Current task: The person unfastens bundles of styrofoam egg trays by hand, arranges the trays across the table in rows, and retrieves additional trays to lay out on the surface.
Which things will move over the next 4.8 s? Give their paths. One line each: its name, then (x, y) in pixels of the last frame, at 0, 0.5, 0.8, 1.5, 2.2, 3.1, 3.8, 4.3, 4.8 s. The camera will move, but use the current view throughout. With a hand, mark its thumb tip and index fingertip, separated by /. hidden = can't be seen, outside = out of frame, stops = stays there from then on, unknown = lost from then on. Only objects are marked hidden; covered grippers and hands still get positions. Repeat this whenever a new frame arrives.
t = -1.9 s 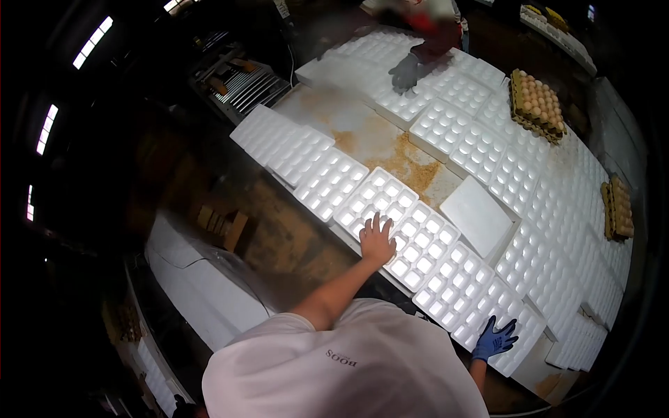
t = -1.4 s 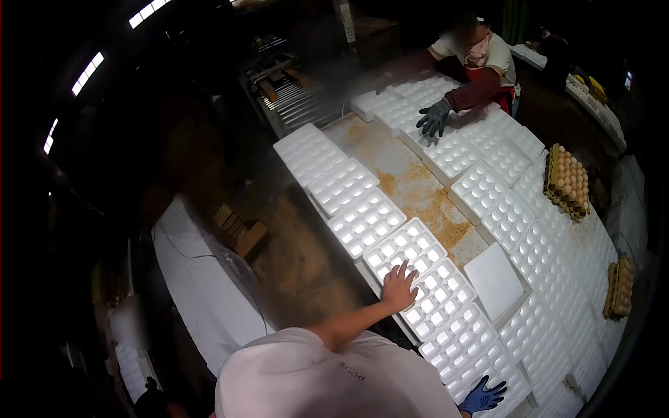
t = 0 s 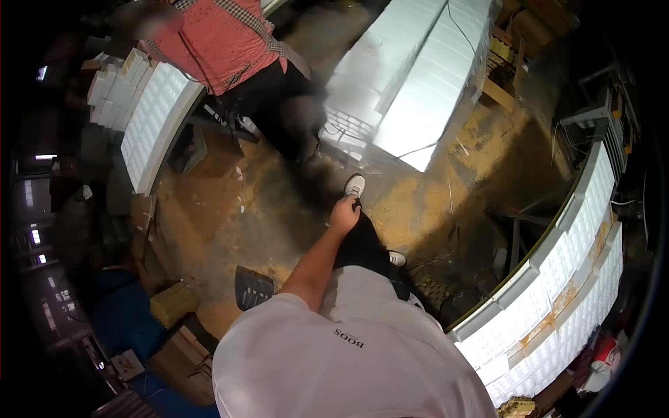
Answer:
white foam egg tray: (347, 131) (347, 131) (358, 128) (340, 135) (424, 138) (579, 347) (618, 222) stops
white foam egg tray: hidden hidden (355, 90) (344, 92) (493, 172) (541, 398) (512, 378) (490, 385) (594, 346)
white foam egg tray: hidden hidden hidden (364, 94) (476, 191) (473, 341) stops
white foam egg tray: hidden hidden hidden (353, 92) (482, 182) (501, 366) stops
left hand: (358, 209)/(356, 196) (346, 103)/(346, 112) (343, 96)/(351, 99) (330, 108)/(340, 111) (448, 148)/(464, 133) (578, 375)/(590, 366) (610, 239)/(613, 240) (607, 234)/(612, 233) (598, 219)/(604, 206)
right hand: (461, 347)/(475, 356) (395, 147)/(402, 129) (357, 74)/(366, 57) (357, 66)/(372, 62) (503, 234)/(502, 228) (478, 408)/(470, 411) (478, 394)/(470, 409) (464, 404)/(452, 410) (573, 370)/(567, 380)

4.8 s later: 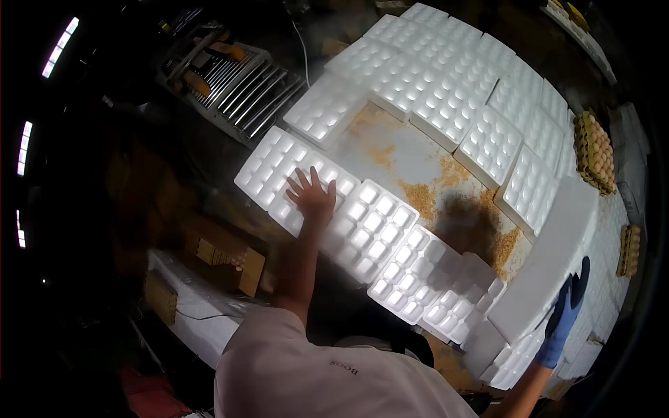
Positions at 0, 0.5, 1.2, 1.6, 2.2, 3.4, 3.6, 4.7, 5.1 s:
white foam egg tray: (546, 259) (373, 134) (359, 127) stops
white foam egg tray: (484, 350) (484, 350) (484, 350) (484, 350) (493, 278) (407, 160) (412, 160) (401, 157) (401, 157)
white foam egg tray: (514, 361) (514, 361) (514, 361) (514, 361) (530, 286) (433, 152) (467, 208) (458, 197) (458, 197)
white foam egg tray: (543, 286) (543, 286) (543, 286) (543, 286) (543, 286) (543, 286) (543, 286) (540, 285) (557, 280)
left hand: (333, 183)/(311, 169) (334, 183)/(311, 168) (334, 182)/(312, 169) (469, 263)/(460, 248) (506, 284)/(509, 260) (420, 148)/(414, 138) (432, 188)/(417, 157) (530, 274)/(523, 261) (550, 284)/(545, 255)
right hand: (567, 279)/(580, 259) (382, 131)/(418, 135) (506, 220)/(518, 202) (540, 374)/(540, 365) (540, 317)/(547, 295) (455, 189)/(464, 185) (482, 235)/(485, 232) (554, 294)/(558, 300) (566, 296)/(570, 288)

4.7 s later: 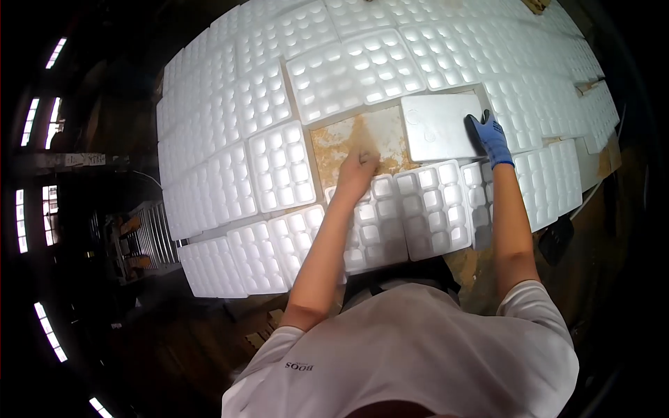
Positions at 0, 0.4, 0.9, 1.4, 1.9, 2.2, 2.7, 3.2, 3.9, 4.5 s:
white foam egg tray: (443, 126) (409, 125) (337, 148) (334, 141) stops
white foam egg tray: hidden hidden hidden hidden hidden hidden hidden (367, 396) (373, 399) (331, 351)
white foam egg tray: hidden hidden hidden hidden hidden hidden hidden (375, 394) (387, 400) (333, 366)
left hand: (378, 155)/(368, 147) (396, 143)/(359, 128) (360, 194)/(355, 168) (353, 182)/(355, 172) (358, 206)/(354, 198) (369, 331)/(370, 329) (407, 362)/(418, 360) (372, 393)/(376, 388) (391, 393)/(392, 393) (356, 370)/(331, 359)
right hand: (467, 116)/(486, 111) (456, 117)/(462, 99) (460, 172)/(460, 150) (393, 200)/(387, 171) (389, 196)/(383, 171) (372, 218)/(360, 200) (376, 350)/(366, 349) (365, 394)/(354, 399) (377, 403)/(368, 396) (378, 367)/(338, 335)

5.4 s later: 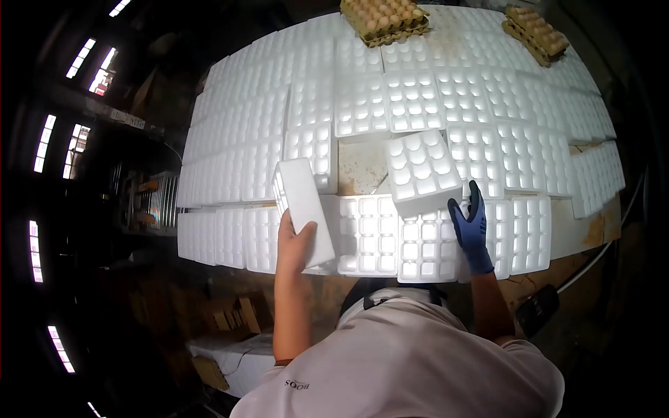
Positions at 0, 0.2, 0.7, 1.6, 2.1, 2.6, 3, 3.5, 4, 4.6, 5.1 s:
white foam egg tray: (423, 170) (420, 170) (408, 169) (414, 159) (416, 166) (423, 169) stops
white foam egg tray: (304, 212) (286, 245) (267, 306) (293, 301) (293, 299) (294, 291) (314, 278) (355, 215) (382, 204) (378, 142) (360, 152)
left hand: (311, 225)/(301, 206) (295, 261)/(285, 239) (276, 318)/(260, 302) (313, 318)/(294, 300) (317, 318)/(299, 298) (322, 311)/(302, 291) (349, 296)/(326, 275) (379, 261)/(376, 236) (397, 258)/(404, 239) (328, 327)/(328, 323) (377, 362)/(377, 362)
right hand: (451, 203)/(471, 183) (420, 216)/(420, 195) (408, 197)/(408, 191) (417, 199)/(418, 194) (418, 209)/(419, 205) (421, 207)/(419, 203) (377, 261)/(377, 220) (383, 247)/(386, 214) (404, 221)/(407, 193) (386, 132)/(375, 123) (364, 143)/(352, 134)

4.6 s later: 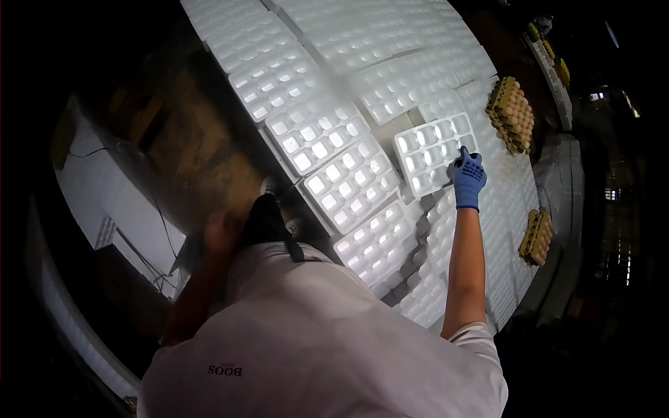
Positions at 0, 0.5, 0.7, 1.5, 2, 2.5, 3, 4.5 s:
white foam egg tray: (437, 154) (417, 139) (412, 145) (401, 151) (411, 147) (407, 145) stops
white foam egg tray: (351, 183) (351, 183) (351, 183) (323, 198) (325, 200) (322, 194) (346, 190) hidden
left hand: (230, 215)/(232, 211) (218, 284)/(216, 283) (218, 250)/(215, 245) (293, 214)/(288, 209) (297, 216)/(292, 210) (293, 211)/(289, 211) (322, 221)/(303, 186) unknown
right hand: (461, 162)/(462, 149) (440, 145)/(441, 130) (430, 151)/(434, 134) (420, 159)/(435, 152) (391, 176)/(399, 168) (387, 171)/(396, 161) (425, 260)/(448, 261) (438, 323)/(440, 322)

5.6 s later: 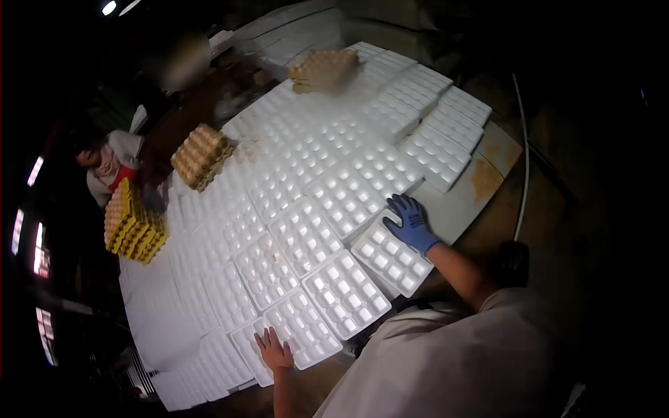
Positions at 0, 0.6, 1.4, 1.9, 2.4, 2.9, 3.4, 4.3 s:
left hand: (287, 342)/(270, 329) (286, 339)/(265, 331) (375, 405)/(367, 408) (351, 405)/(353, 404) (323, 417)/outside outside/(301, 416) outside outside
right hand: (385, 223)/(392, 202) (438, 322)/(443, 306) (443, 188)/(449, 170) (357, 264)/(345, 253) (369, 271)/(370, 247) (464, 211)/(471, 201) (420, 334)/(428, 330) outside/(286, 415)

